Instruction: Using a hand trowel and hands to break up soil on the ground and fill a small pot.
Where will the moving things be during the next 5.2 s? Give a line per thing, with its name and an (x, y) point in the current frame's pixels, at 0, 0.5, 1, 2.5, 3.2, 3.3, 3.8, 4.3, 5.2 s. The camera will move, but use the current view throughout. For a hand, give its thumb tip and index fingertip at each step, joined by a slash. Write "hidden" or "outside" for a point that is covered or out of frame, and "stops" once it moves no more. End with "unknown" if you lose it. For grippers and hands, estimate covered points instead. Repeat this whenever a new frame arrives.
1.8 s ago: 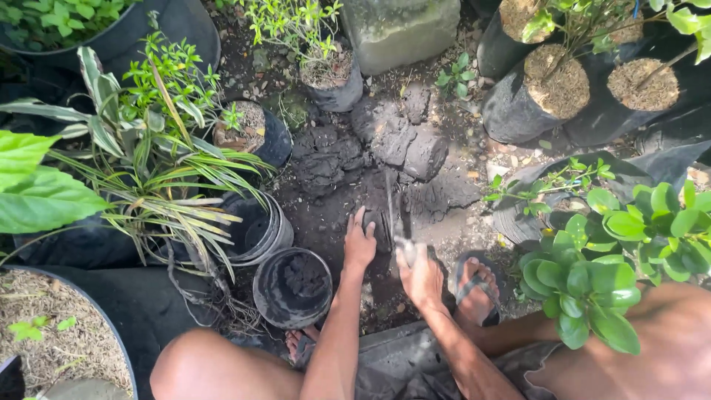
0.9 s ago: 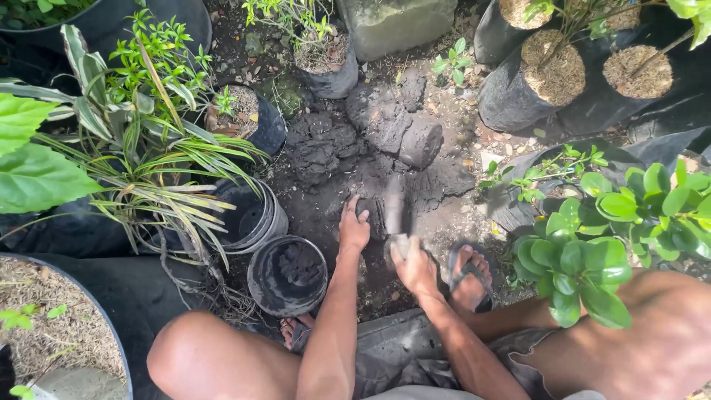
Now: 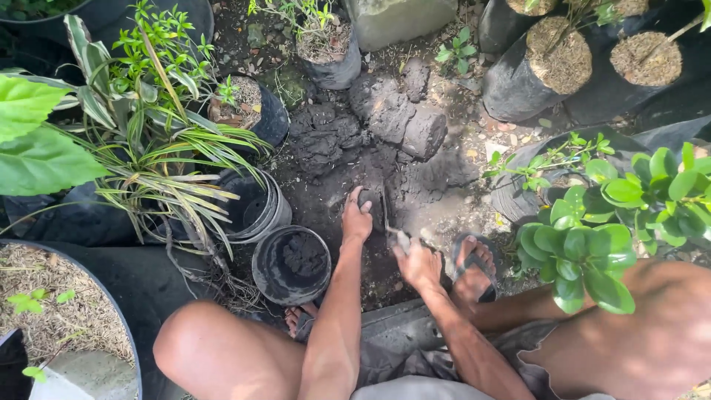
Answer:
metal hand trowel: (387, 220) (405, 199) (394, 225) (391, 215) (412, 175) (424, 196) (383, 228) (403, 196) (386, 225)
left hand: (368, 202)/(361, 188) (368, 205)/(351, 200) stops
right hand: (394, 247)/(411, 247) (398, 230)/(417, 230) (398, 246)/(416, 244) (394, 246)/(410, 252) (395, 218)/(410, 217) (400, 225)/(415, 222) (384, 259)/(401, 262) (390, 243)/(405, 244) (391, 251)/(408, 253)

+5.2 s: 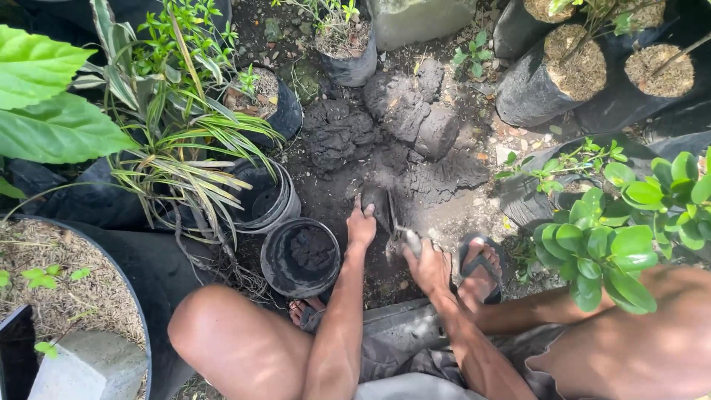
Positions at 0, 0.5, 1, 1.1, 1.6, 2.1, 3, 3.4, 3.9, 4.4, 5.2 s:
metal hand trowel: (394, 220) (422, 201) (395, 224) (398, 200) (429, 191) (392, 223) (421, 189) (422, 199) (394, 219) (442, 160) (400, 192)
small dark soil clump: (375, 202) (375, 202) (377, 202) (374, 202) (373, 200) (374, 202) (374, 201) (374, 198) (371, 195) (357, 220) (352, 206)
right hand: (399, 247)/(415, 249) (397, 240)/(412, 243) (390, 255)/(409, 254) (396, 239)/(410, 246) (400, 231)/(419, 228) (395, 238)/(416, 240) (399, 231)/(418, 230) (399, 236)/(419, 232) (397, 258)/(414, 257) (426, 202)/(435, 206) (408, 235)/(417, 231)

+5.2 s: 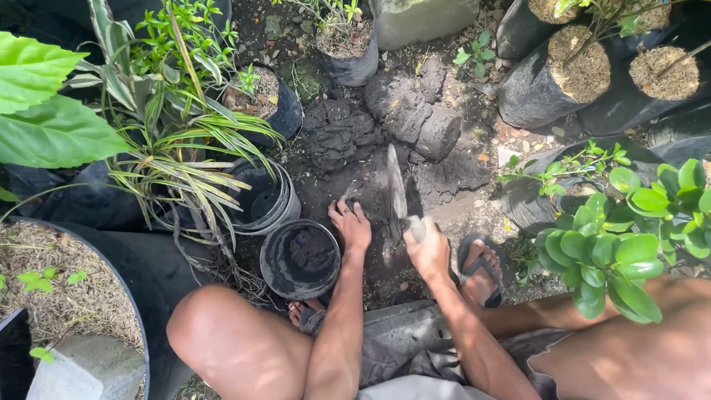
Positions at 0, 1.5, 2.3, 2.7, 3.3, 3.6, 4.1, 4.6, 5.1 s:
metal hand trowel: (399, 193) (416, 192) (406, 222) (409, 216) (420, 200) (402, 198) (391, 197) (381, 196) (359, 216)
left hand: (357, 206)/(346, 198) (357, 206)/(348, 197) (355, 207)/(344, 199) (375, 210)/(334, 208) (385, 207)/(356, 185) (353, 202)/(333, 204) (352, 198)/(329, 193) (354, 206)/(332, 197) (351, 208)/(334, 198)
right hand: (406, 237)/(415, 233) (413, 242)/(427, 229) (408, 255)/(426, 247) (412, 252)/(429, 254) (412, 238)/(421, 243) (398, 245)/(408, 243) (390, 233)/(399, 238) (380, 237)/(392, 230) (375, 235)/(385, 229)

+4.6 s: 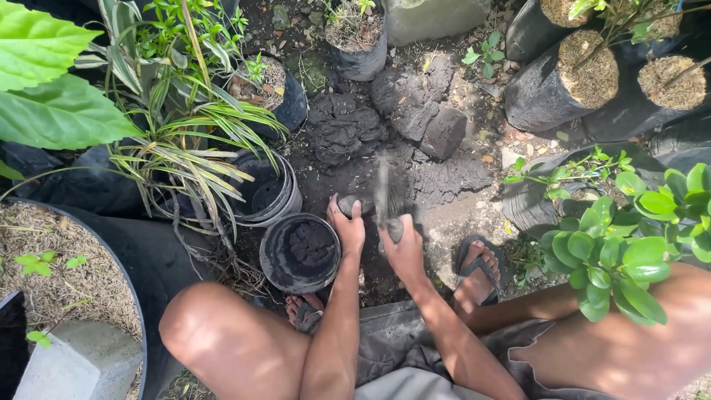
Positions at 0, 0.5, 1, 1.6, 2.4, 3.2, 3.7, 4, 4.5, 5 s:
metal hand trowel: (384, 196) (362, 215) (368, 225) (383, 219) (389, 208) (419, 191) (393, 226) (391, 225) (407, 174) (381, 214)
right hand: (382, 237)/(395, 230) (377, 235)/(388, 229) (377, 238)/(388, 232) (380, 254)/(395, 253) (394, 251)/(407, 248) (403, 240)/(415, 237) (401, 265)/(413, 258) (398, 266)/(410, 260) (397, 225)/(410, 223) (386, 248)/(398, 246)

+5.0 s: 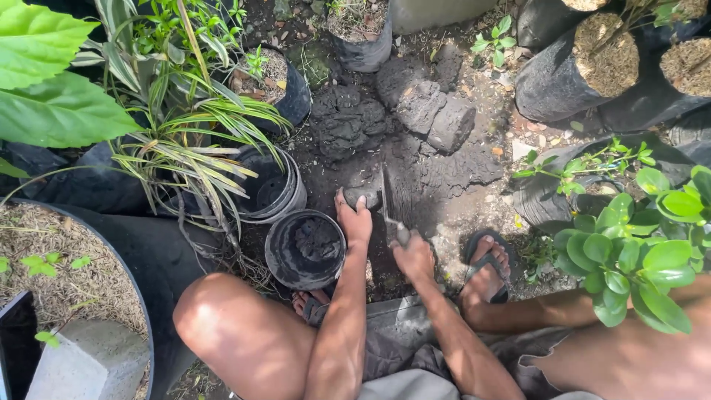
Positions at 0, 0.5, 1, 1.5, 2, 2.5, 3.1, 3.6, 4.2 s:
metal hand trowel: (387, 206) (385, 211) (386, 207) (388, 209) (396, 180) (388, 209) (387, 210) stops
right hand: (392, 240)/(404, 238) (395, 247)/(407, 243) (388, 243)/(404, 244) (391, 240)/(406, 247) (393, 223)/(406, 229) (391, 242)/(408, 250) stops

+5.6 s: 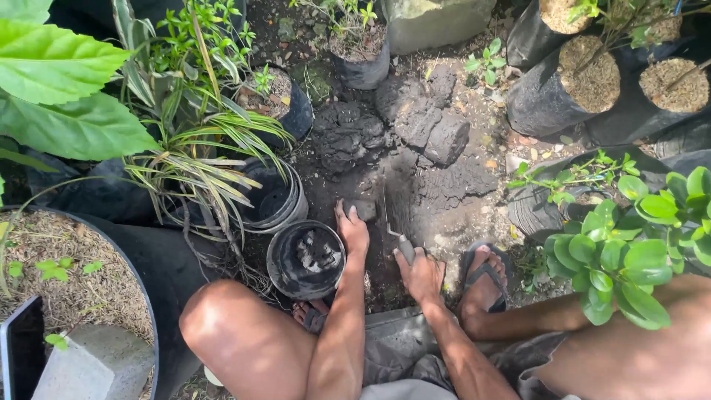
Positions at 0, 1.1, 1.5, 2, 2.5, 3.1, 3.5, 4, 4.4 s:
metal hand trowel: (389, 220) (396, 186) (378, 220) (384, 212) (400, 199) (386, 214) (410, 186) (384, 227) (392, 223)
right hand: (395, 251)/(411, 256) (389, 234)/(404, 240) (388, 248)/(405, 255) (388, 246)/(405, 247) (388, 242)/(403, 244) (389, 252)/(404, 257) (394, 238)/(406, 244) (394, 257)/(412, 255) (401, 245)/(420, 244)

